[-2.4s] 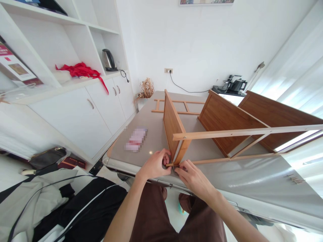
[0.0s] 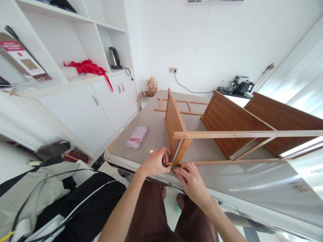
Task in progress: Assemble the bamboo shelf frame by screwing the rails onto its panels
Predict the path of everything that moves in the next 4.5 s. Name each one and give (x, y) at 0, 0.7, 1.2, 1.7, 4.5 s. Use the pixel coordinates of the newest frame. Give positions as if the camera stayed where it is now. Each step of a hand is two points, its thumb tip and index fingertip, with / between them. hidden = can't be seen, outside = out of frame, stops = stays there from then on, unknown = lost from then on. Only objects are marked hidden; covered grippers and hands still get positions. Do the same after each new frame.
bamboo shelf assembly with three panels: (232, 126) (232, 126) (232, 126) (232, 126) (226, 111)
right hand: (180, 173)/(175, 172) (182, 173)/(175, 172) (182, 172)/(175, 172) (182, 173)/(174, 170) (306, 100)/(320, 108)

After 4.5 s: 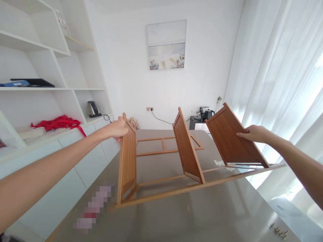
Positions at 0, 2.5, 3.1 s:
bamboo shelf assembly with three panels: (187, 149) (178, 148) (185, 176)
right hand: (235, 133)/(247, 139) (243, 138)/(258, 145) (267, 186)/(275, 201)

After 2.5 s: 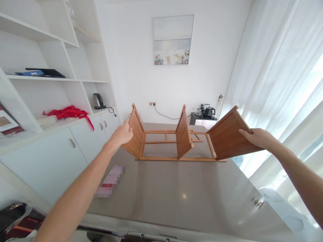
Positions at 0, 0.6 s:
bamboo shelf assembly with three panels: (183, 136) (188, 158)
left hand: (132, 129)/(130, 126) (127, 172)/(123, 164)
right hand: (238, 131)/(250, 136) (253, 167)/(259, 179)

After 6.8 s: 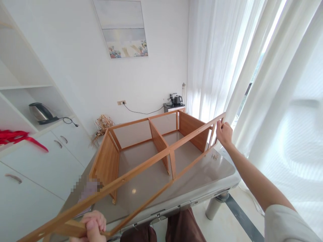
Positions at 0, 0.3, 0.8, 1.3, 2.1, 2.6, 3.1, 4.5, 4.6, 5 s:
right hand: (219, 121)/(219, 130) (216, 125)/(215, 134) (216, 127)/(216, 137) (215, 129)/(216, 138) (216, 131)/(218, 140) (215, 132)/(217, 141) unknown

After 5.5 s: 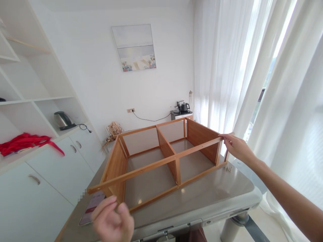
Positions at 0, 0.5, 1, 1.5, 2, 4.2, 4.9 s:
ladder-shaped bamboo side rail frame: (178, 171) (178, 170) (178, 169) (178, 164) (178, 165) (172, 160) (173, 163)
left hand: (124, 200)/(114, 199) (178, 158)/(179, 153) (176, 157)/(179, 151) (174, 158)/(177, 151) (172, 159)/(176, 150) (169, 157)/(174, 153) (172, 157)/(177, 153)
right hand: (225, 139)/(219, 135) (226, 143)/(225, 144) (238, 172)/(238, 173) (234, 168)/(230, 165) (235, 163)/(234, 164) (177, 159)/(177, 156) (179, 160)/(178, 157)

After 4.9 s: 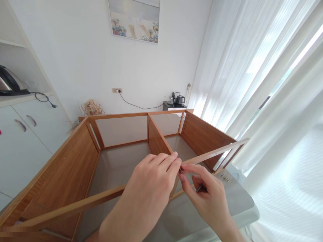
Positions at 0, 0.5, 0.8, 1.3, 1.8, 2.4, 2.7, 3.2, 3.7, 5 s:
ladder-shaped bamboo side rail frame: (175, 183) (177, 189) (178, 189) (177, 190) (179, 189) (180, 190) (180, 190) (180, 191) (179, 189) (177, 190)
small metal hex key: (200, 188) (204, 197) (200, 193) (200, 193) (198, 193) (196, 192) (187, 183) (190, 177) stops
left hand: (174, 171)/(181, 163) (175, 172)/(181, 162) (175, 172)/(182, 162) (175, 172)/(181, 163) (176, 172)/(180, 174) (177, 172)/(177, 176) (178, 174)/(177, 177) (181, 173)/(179, 175) (178, 171)/(179, 167) (175, 175)/(181, 164)
right hand: (184, 177)/(182, 170) (185, 180)/(187, 174) (186, 177)/(183, 175) (184, 178)/(184, 171) (203, 199)/(199, 196) (200, 193)/(195, 193) (194, 188)/(191, 185) (195, 182)/(189, 178) (192, 186)/(186, 180) (190, 182)/(186, 180)

